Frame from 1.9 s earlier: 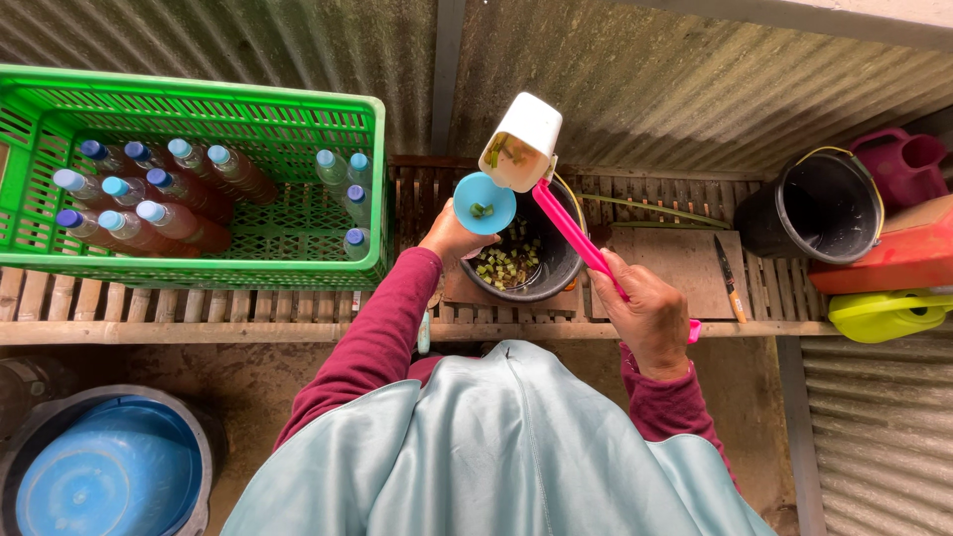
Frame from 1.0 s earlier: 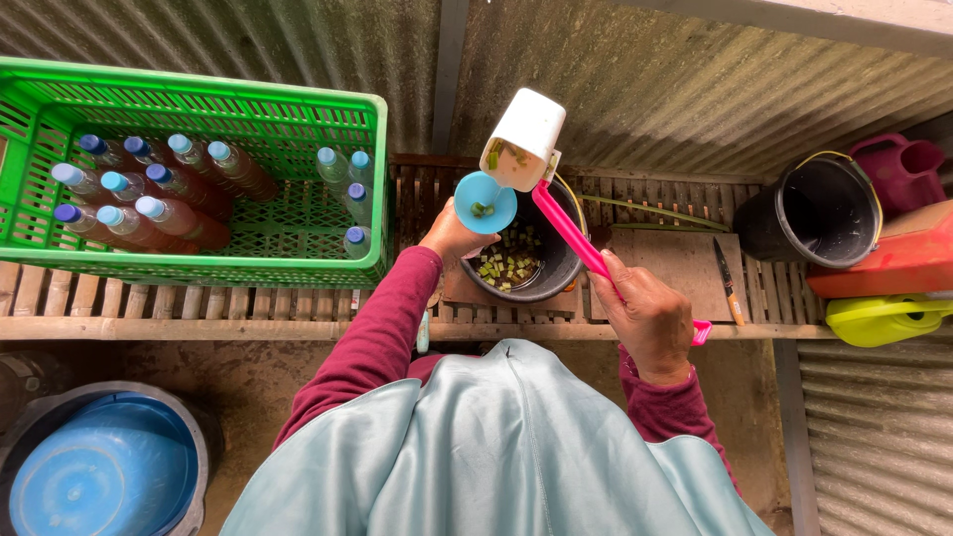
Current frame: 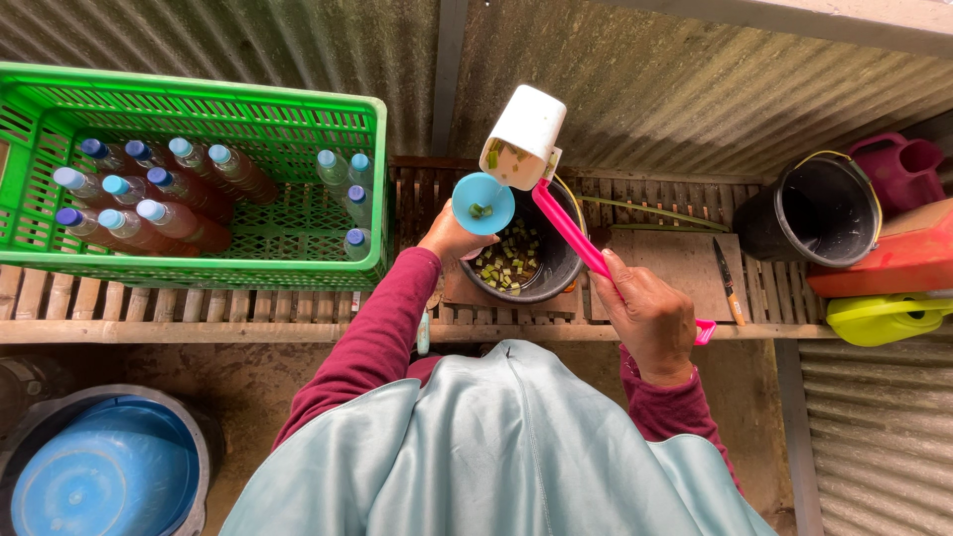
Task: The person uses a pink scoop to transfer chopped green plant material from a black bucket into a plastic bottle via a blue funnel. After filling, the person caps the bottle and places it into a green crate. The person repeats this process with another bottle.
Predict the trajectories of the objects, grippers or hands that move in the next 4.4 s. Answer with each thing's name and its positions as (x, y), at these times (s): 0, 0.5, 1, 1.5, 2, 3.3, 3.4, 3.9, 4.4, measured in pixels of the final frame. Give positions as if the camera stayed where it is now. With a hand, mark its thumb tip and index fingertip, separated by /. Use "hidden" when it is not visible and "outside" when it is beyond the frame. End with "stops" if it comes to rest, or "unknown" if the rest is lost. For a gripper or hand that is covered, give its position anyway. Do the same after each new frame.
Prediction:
white scoop with pink handle: (541, 191) (562, 182) (515, 253) (487, 266) (522, 253) (532, 190) stops
blue funnel: (482, 204) (481, 204) (465, 210) (463, 207) (469, 206) (479, 205) stops
right hand: (594, 275)/(605, 250) (604, 260)/(608, 239) (526, 277)/(527, 278) (497, 290)/(498, 291) (560, 280)/(564, 278) (588, 273)/(598, 245) stops

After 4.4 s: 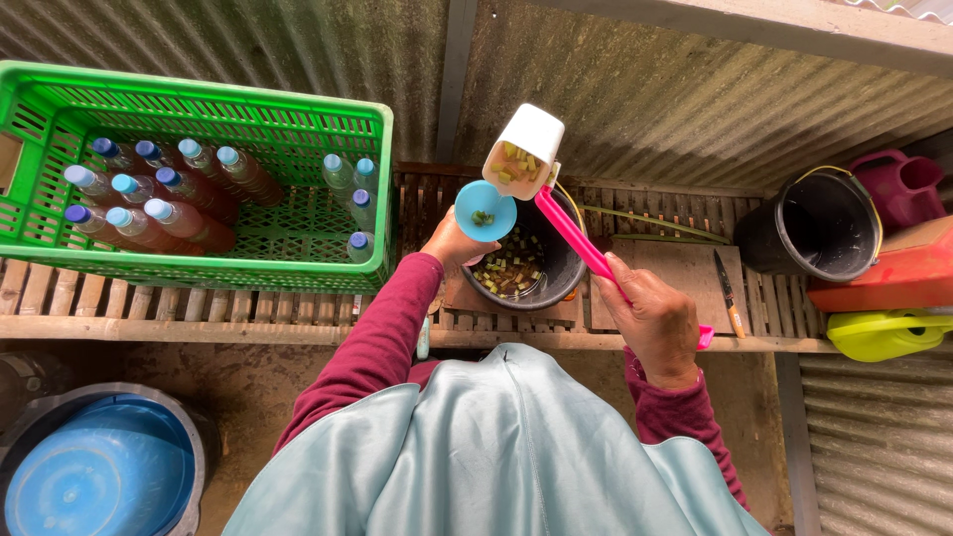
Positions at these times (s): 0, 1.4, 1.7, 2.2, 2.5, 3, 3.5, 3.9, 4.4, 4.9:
white scoop with pink handle: (543, 197) (562, 208) (522, 275) (517, 259) (506, 264) (511, 272) (559, 217) (568, 195) (555, 198) (552, 196)
left hand: (500, 246)/(484, 204) (497, 247)/(488, 210) (489, 247)/(481, 220) (491, 249)/(474, 204) (490, 248)/(473, 204) (495, 247)/(480, 206) (499, 249)/(490, 212) (500, 247)/(494, 221) stops
right hand: (597, 280)/(608, 254) (605, 272)/(605, 258) (551, 295)/(554, 293) (528, 285)/(528, 284) (510, 289)/(512, 290) (542, 292)/(542, 286) (594, 277)/(601, 266) (607, 276)/(614, 258) (602, 280)/(614, 257) (600, 279)/(614, 255)

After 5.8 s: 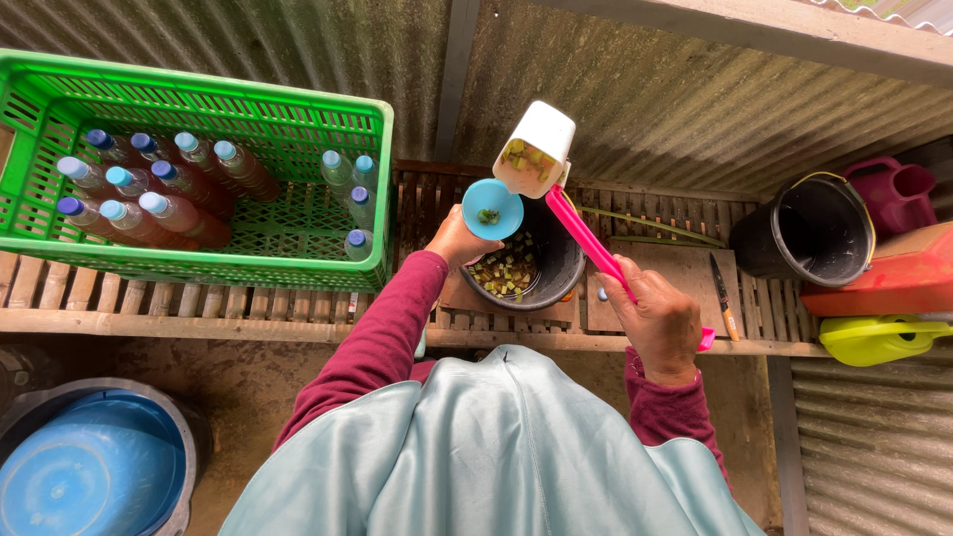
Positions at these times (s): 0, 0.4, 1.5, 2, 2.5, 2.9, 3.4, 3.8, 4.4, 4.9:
white scoop with pink handle: (555, 195) (557, 194) (513, 257) (489, 279) (535, 259) (571, 199) (562, 193) stops
blue funnel: (493, 210) (492, 209) (474, 213) (472, 213) (478, 212) (486, 211) stops
left hand: (502, 246)/(493, 219) (502, 245)/(494, 220) (491, 245)/(481, 212) (490, 246)/(476, 207) (492, 246)/(483, 213) (499, 246)/(492, 229) stops
right hand: (603, 279)/(616, 254) (604, 279)/(618, 254) (520, 283)/(521, 281) (506, 298)/(509, 299) (571, 289)/(578, 286) (615, 270)/(623, 254) (611, 276)/(621, 252) stops

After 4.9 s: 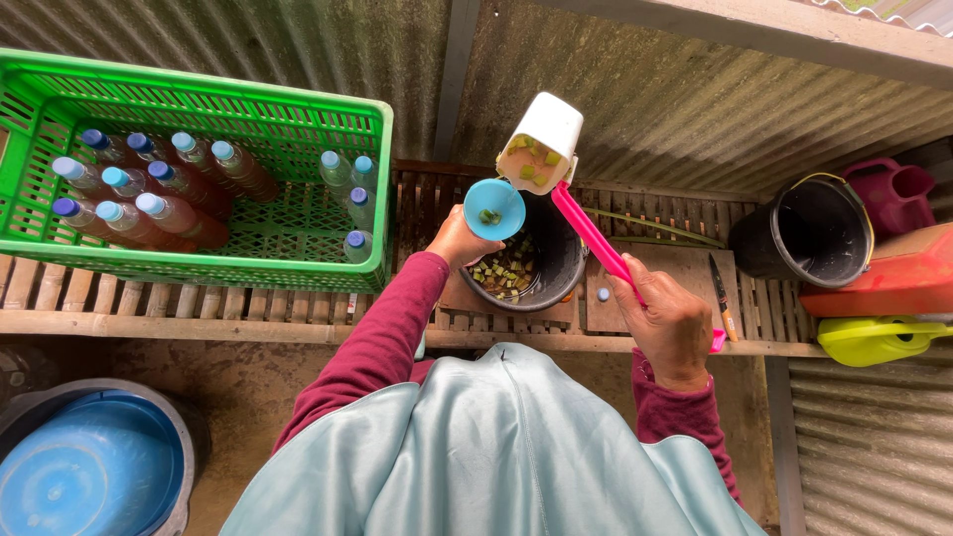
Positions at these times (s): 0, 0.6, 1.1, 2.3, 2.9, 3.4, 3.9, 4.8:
white scoop with pink handle: (561, 194) (563, 192) (576, 189) (487, 279) (551, 240) (574, 196) (555, 202) (574, 190)
blue funnel: (494, 210) (493, 209) (490, 208) (473, 209) (487, 210) stops
right hand: (613, 279)/(625, 255) (613, 280)/(626, 255) (617, 268)/(625, 247) (502, 301)/(503, 300) (591, 283)/(595, 274) (624, 276)/(636, 253) (609, 282)/(621, 258) (612, 276)/(622, 254)

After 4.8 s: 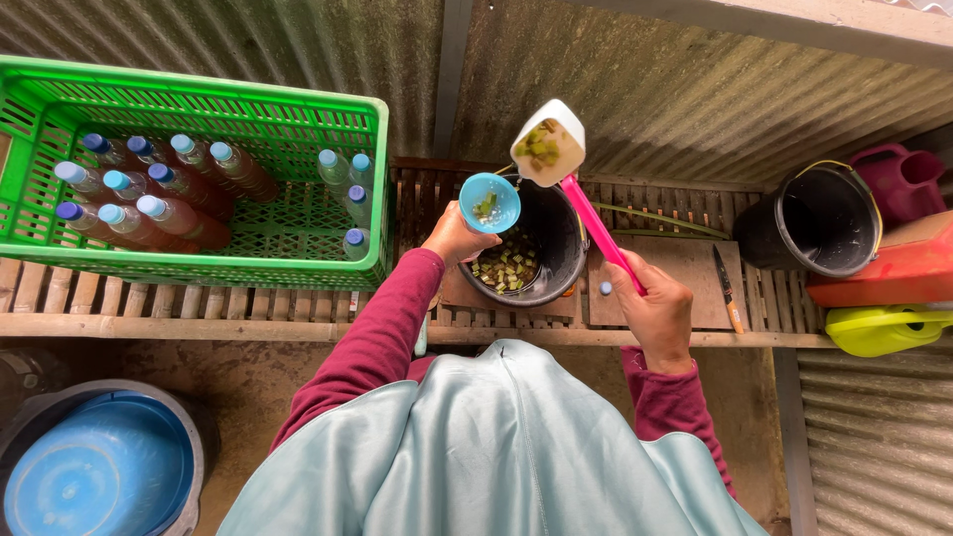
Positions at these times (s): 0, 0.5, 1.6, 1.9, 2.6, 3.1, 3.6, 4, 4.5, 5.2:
white scoop with pink handle: (569, 183) (526, 258) (503, 257) (491, 273) (568, 201) (561, 189) (550, 193) (550, 194) (555, 195) (571, 194)
blue funnel: (490, 203) (479, 205) (472, 213) (469, 211) (489, 207) stops
right hand: (609, 268)/(619, 245) (555, 288)/(562, 287) (511, 279)/(512, 279) (509, 293)/(511, 293) (612, 266)/(620, 248) (623, 266)/(634, 241) (612, 271)/(622, 246) (612, 273)/(624, 247) (616, 277)/(626, 252) (613, 261)/(618, 248)

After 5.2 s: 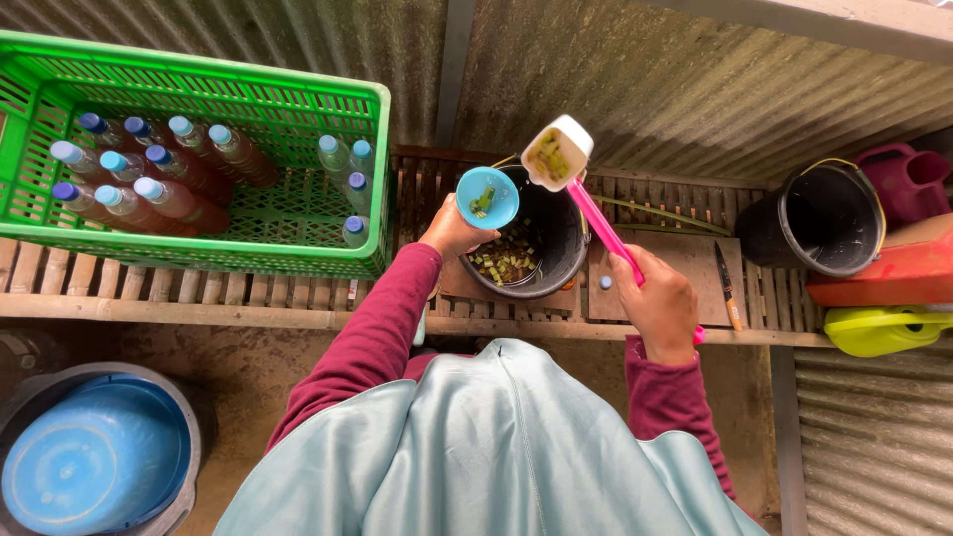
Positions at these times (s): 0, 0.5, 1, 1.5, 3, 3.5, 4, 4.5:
white scoop with pink handle: (575, 189) (515, 255) (496, 253) (510, 267) (551, 192) stops
right hand: (615, 259)/(621, 245) (527, 270)/(529, 270) (492, 275)/(495, 275) (528, 283)/(536, 284) (580, 258)/(590, 240) stops

